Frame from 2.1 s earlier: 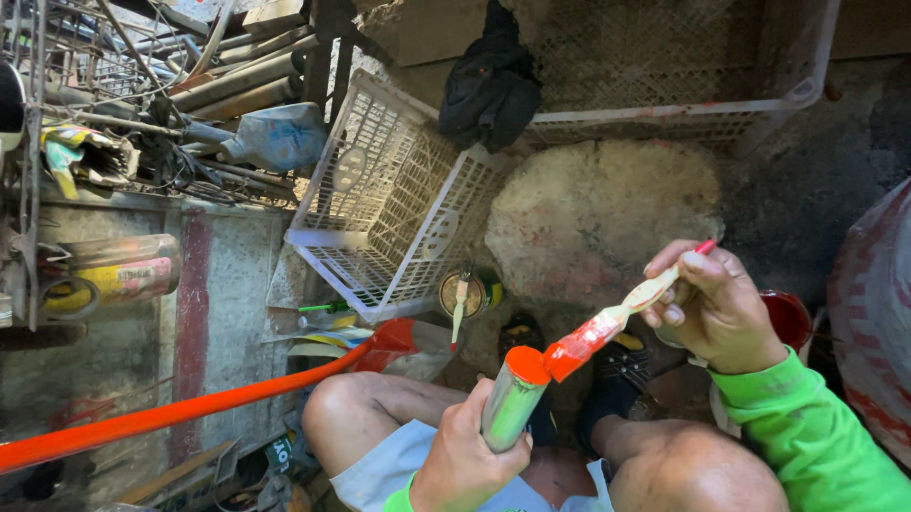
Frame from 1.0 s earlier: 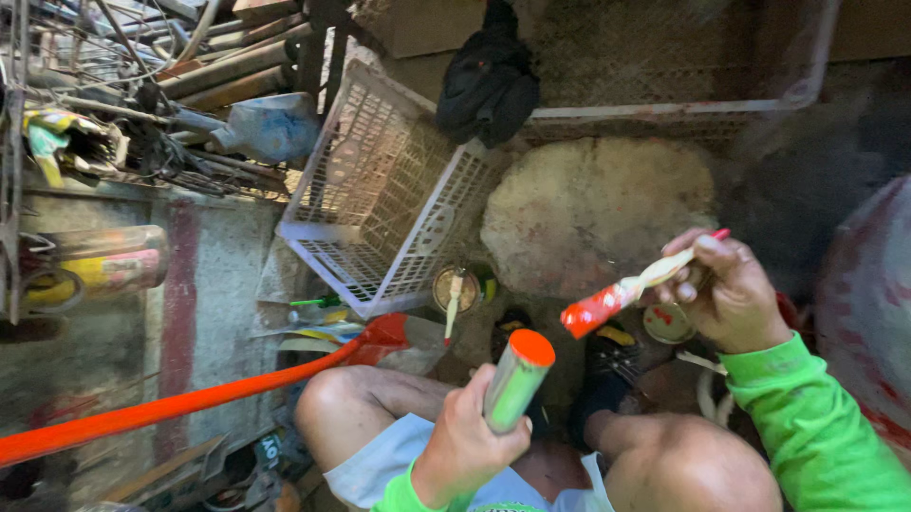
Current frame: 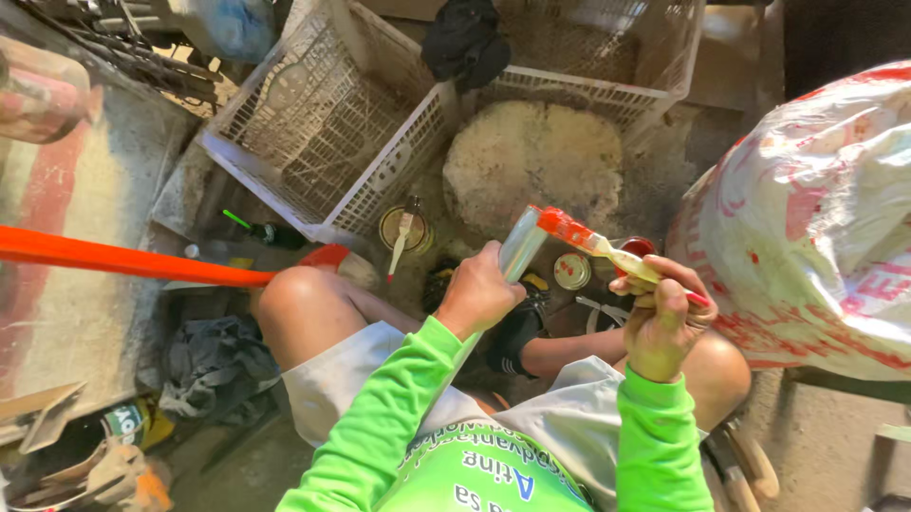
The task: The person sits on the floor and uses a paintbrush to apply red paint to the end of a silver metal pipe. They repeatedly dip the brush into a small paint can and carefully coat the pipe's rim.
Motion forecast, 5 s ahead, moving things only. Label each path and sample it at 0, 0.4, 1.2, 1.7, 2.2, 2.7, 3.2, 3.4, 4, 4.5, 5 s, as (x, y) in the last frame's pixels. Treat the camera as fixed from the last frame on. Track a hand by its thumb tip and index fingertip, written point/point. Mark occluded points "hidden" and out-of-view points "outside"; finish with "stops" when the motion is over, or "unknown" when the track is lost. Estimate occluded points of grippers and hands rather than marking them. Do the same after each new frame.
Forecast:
silver metal pipe with red tip: (480, 306) (493, 303) (492, 298) (494, 296) (496, 294) (495, 298) (521, 293) (520, 292) (505, 276) (497, 271) (479, 265)
paintbrush with red-coated bristles: (618, 257) (617, 260) (617, 258) (618, 257) (633, 263) (642, 263) (694, 273) (668, 242) (687, 260) (669, 235) (616, 200)
left hand: (518, 286)/(501, 259) (531, 287)/(512, 262) (530, 283)/(514, 254) (527, 281)/(509, 255) (529, 282)/(515, 253) (538, 283)/(535, 258) (566, 272)/(566, 256) (565, 273)/(565, 256) (556, 248)/(521, 231) (547, 246)/(504, 228) (514, 247)/(494, 223)
right hand: (673, 284)/(653, 265) (672, 289)/(658, 270) (663, 273)/(647, 261) (661, 271)/(645, 255) (691, 282)/(673, 265) (692, 283)/(674, 267) (749, 296)/(728, 279) (716, 258)/(697, 241) (726, 277)/(711, 261) (723, 259)/(702, 239) (662, 214)/(645, 200)

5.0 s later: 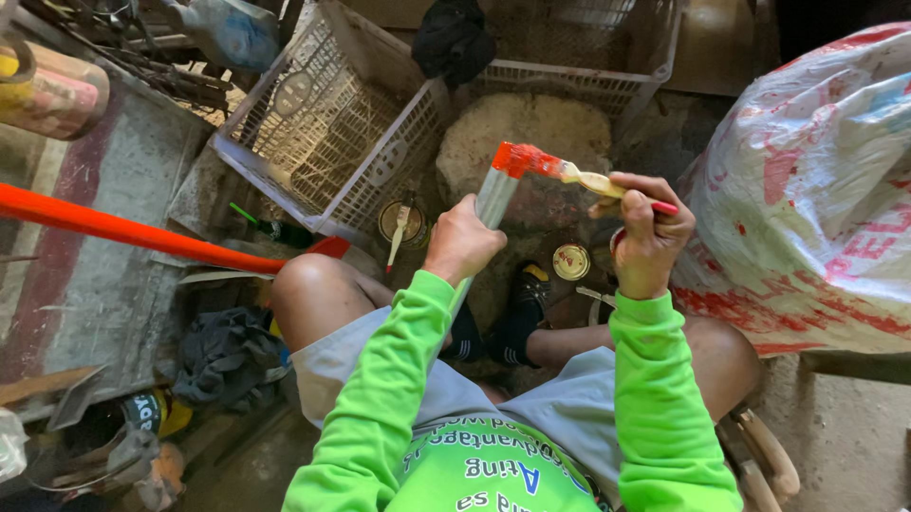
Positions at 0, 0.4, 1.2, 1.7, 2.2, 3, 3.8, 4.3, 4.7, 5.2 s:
paintbrush with red-coated bristles: (591, 181) (589, 180) (558, 155) (590, 181) (570, 168) (586, 180) (610, 175) (549, 151) (558, 161) (574, 175)
left hand: (499, 235)/(481, 213) (492, 232)/(479, 212) (496, 234)/(486, 217) (495, 237)/(491, 219) (500, 239)/(496, 221) (492, 234)/(485, 216) (498, 210)/(465, 207) (481, 231)/(460, 209) (480, 233)/(469, 212) (489, 242)/(483, 221)
right hand: (634, 192)/(618, 180) (625, 182)/(610, 173) (596, 154)/(579, 146) (632, 186)/(615, 178) (605, 160)/(588, 157) (627, 176)/(610, 171) (659, 185)/(639, 175) (588, 148)/(571, 142) (601, 160)/(583, 153) (620, 181)/(603, 171)

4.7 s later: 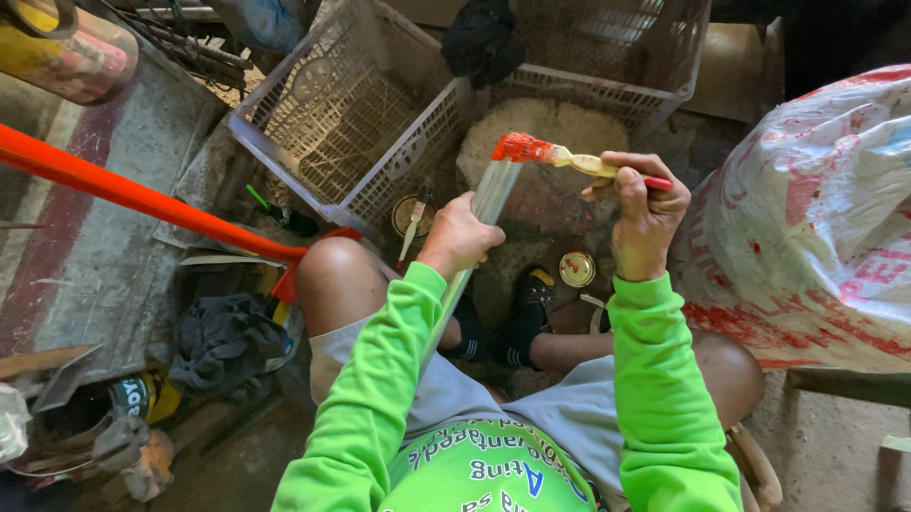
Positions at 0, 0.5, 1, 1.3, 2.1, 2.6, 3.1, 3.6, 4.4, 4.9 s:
silver metal pipe with red tip: (468, 247) (470, 253) (473, 258) (474, 257) (476, 258) (474, 272) (476, 264) (491, 226) (520, 231) (486, 243)
paintbrush with red-coated bristles: (585, 165) (598, 181) (602, 181) (592, 165) (620, 200) (653, 216) (661, 269) (657, 266) (668, 290) (666, 284)
left hand: (497, 232)/(486, 212) (506, 241)/(500, 221) (508, 241)/(503, 223) (512, 241)/(499, 216) (510, 240)/(508, 233) (516, 245)/(506, 226) (513, 236)/(501, 222) (521, 194)/(509, 185) (563, 200)/(540, 187) (521, 217)/(500, 201)
right hand: (627, 167)/(610, 159) (643, 189)/(626, 179) (641, 183)/(625, 176) (626, 161)/(609, 156) (659, 202)/(642, 193) (686, 210)/(670, 208) (671, 260)/(674, 269) (666, 258)/(668, 270) (682, 284)/(683, 289) (690, 282)/(678, 285)

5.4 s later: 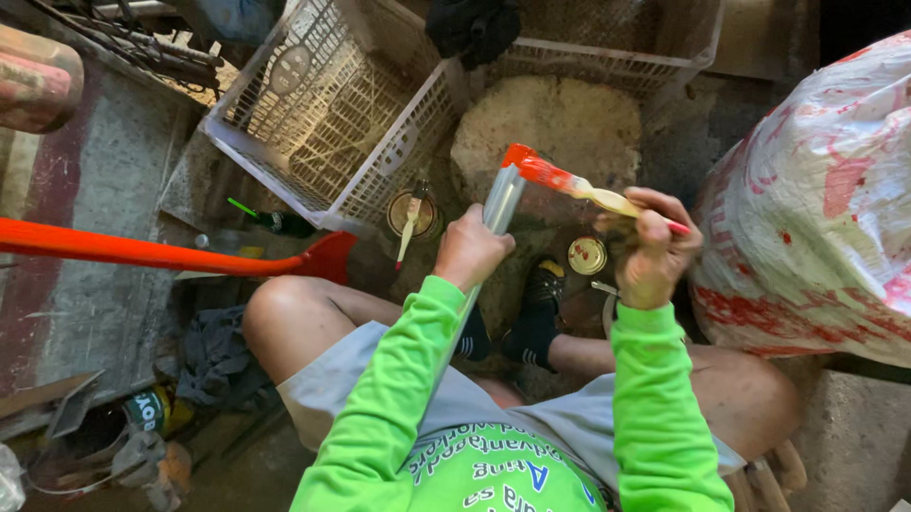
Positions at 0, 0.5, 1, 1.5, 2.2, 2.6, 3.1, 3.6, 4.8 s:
paintbrush with red-coated bristles: (604, 198) (587, 187) (605, 197) (594, 179) (588, 181) (592, 174) (603, 184) (572, 160) (572, 161)
left hand: (509, 239)/(486, 221) (509, 237)/(489, 223) (508, 236)/(492, 220) (507, 238)/(483, 219) (503, 236)/(477, 215) (504, 229)/(474, 218) (501, 219)/(466, 212) (491, 235)/(463, 214) (492, 236)/(478, 213)
right hand: (648, 213)/(632, 196) (627, 199)/(610, 186) (648, 206)/(632, 193) (634, 178)/(614, 169) (628, 178)/(609, 171) (635, 174)/(615, 166) (651, 186)/(629, 177) (616, 161)/(596, 151) (605, 154)/(587, 150)

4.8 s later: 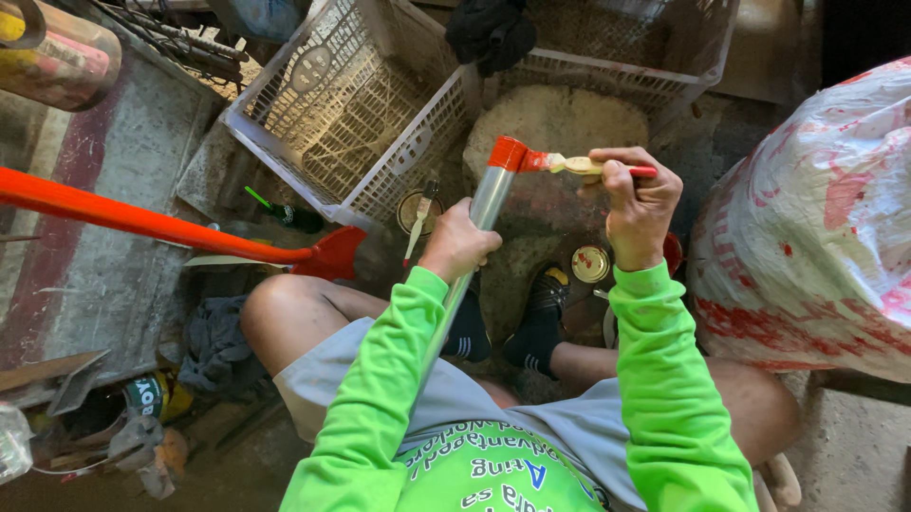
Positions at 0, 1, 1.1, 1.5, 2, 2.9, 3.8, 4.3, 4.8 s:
paintbrush with red-coated bristles: (578, 165) (587, 187) (591, 190) (584, 166) (555, 139) (597, 162) (582, 167) (574, 161) (557, 159)
left hand: (497, 237)/(485, 215) (497, 236)/(493, 221) (495, 237)/(493, 220) (499, 233)/(489, 213) (505, 235)/(480, 213) (498, 218)/(464, 207) (483, 229)/(459, 205) (494, 235)/(480, 213) (491, 238)/(477, 212)
right hand: (610, 159)/(593, 155) (624, 192)/(608, 182) (630, 195)/(613, 185) (617, 162)/(601, 156) (579, 127)/(565, 128) (636, 163)/(618, 155) (622, 167)/(603, 159) (605, 155)/(588, 150) (589, 158)/(573, 151)

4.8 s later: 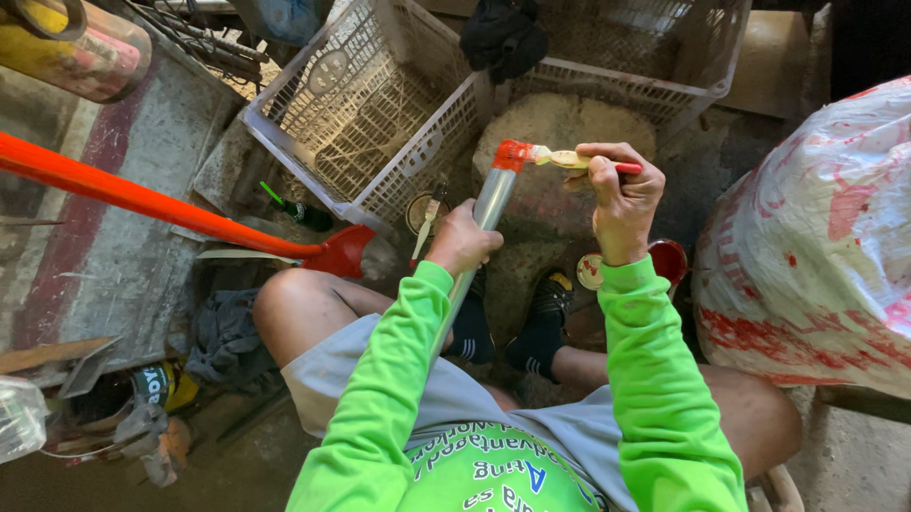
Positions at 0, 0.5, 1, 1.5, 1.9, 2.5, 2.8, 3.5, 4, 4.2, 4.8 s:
paintbrush with red-coated bristles: (567, 159) (580, 186) (598, 196) (594, 158) (585, 164) (595, 177) (586, 164) (577, 177) (574, 163) (570, 158) (712, 253)
left hand: (498, 237)/(484, 212) (501, 242)/(497, 217) (500, 241)/(501, 226) (513, 228)/(482, 198) (513, 224)/(484, 206) (505, 223)/(471, 205) (493, 225)/(471, 207) (501, 237)/(491, 213) (494, 234)/(491, 224) (495, 235)/(492, 227) (508, 239)/(503, 227)
right hand: (598, 160)/(582, 152) (619, 190)/(602, 181) (635, 200)/(619, 191) (634, 158)/(615, 151) (621, 162)/(604, 156) (631, 177)/(615, 171) (617, 159)/(599, 154) (614, 180)/(598, 173) (614, 164)/(595, 156) (606, 159)/(588, 151) (743, 256)/(732, 252)

